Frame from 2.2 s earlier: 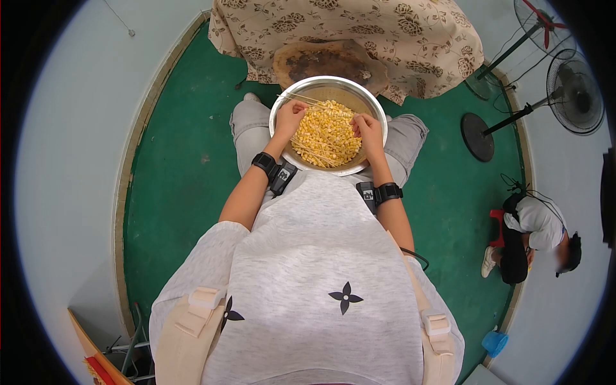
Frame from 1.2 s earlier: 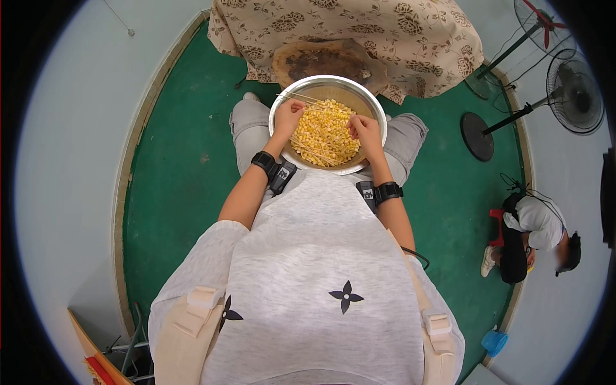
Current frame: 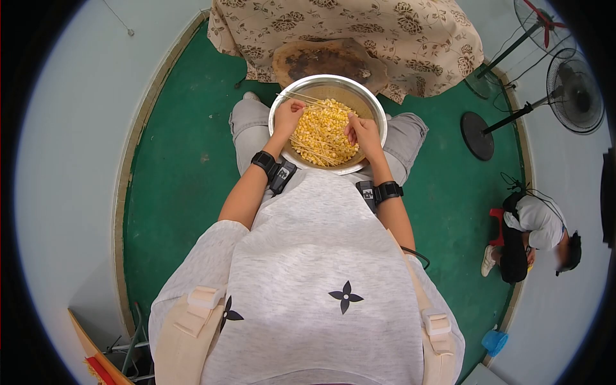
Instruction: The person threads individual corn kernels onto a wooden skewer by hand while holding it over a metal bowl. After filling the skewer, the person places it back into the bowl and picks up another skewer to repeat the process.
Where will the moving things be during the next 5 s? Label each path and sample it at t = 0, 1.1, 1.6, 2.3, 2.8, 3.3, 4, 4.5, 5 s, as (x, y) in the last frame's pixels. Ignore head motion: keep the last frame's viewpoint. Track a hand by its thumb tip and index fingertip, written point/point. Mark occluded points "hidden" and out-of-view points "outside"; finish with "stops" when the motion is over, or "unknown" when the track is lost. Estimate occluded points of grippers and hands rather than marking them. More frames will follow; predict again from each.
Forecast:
left hand: (302, 110)/(303, 106) (302, 110)/(303, 106) (302, 110)/(303, 106) (302, 110)/(304, 107) (302, 109)/(302, 102) (302, 106)/(300, 103) (304, 108)/(304, 103) (311, 126)/(308, 123) (311, 128)/(309, 123)

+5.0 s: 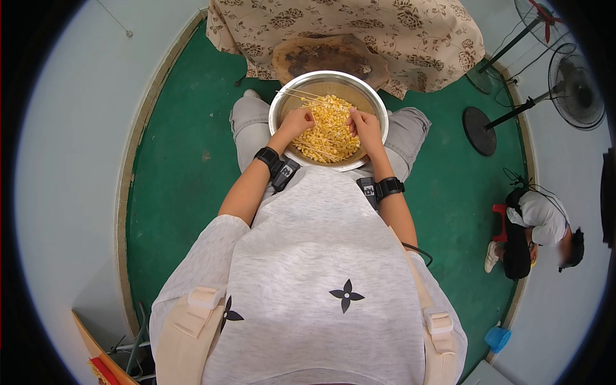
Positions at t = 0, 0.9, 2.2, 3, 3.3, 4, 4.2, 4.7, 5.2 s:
left hand: (312, 124)/(310, 120) (311, 127)/(313, 122) (290, 90)/(295, 88) (294, 90)/(300, 89) (296, 90)/(301, 90) (297, 91)/(302, 90) (298, 91)/(302, 90) (300, 92)/(304, 91) (294, 91)/(300, 90)

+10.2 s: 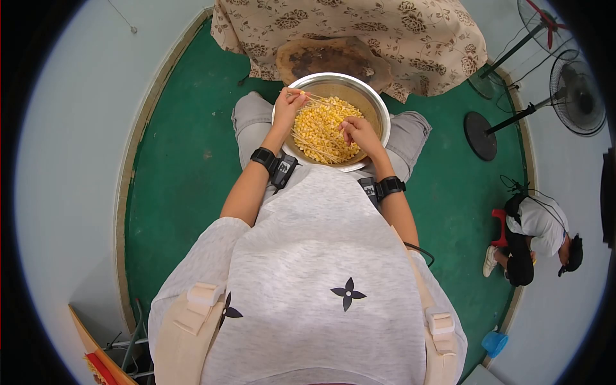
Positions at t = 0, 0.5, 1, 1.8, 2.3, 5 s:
wooden skewer with corn kernels: (325, 110) (326, 109) (328, 110) (327, 109) (341, 85) hidden
yellow corn kernel: (303, 92) (304, 92) (306, 93) (304, 92) (315, 68) hidden
left hand: (303, 95)/(301, 92) (305, 95)/(302, 93) (306, 96)/(303, 94) (303, 91)/(301, 93) (294, 89)/(298, 90) (311, 121)/(314, 114)
right hand: (345, 124)/(340, 131) (345, 123)/(341, 130) (347, 124)/(343, 131) (345, 123)/(341, 130) (361, 100)/(357, 107) unknown

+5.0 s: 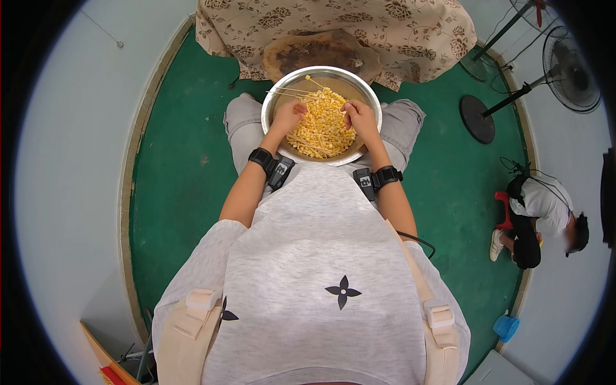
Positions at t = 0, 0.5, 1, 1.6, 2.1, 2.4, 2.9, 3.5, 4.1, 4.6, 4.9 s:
left hand: (302, 118)/(305, 111) (297, 101)/(298, 95) (295, 98)/(294, 91) (296, 97)/(296, 93) stops

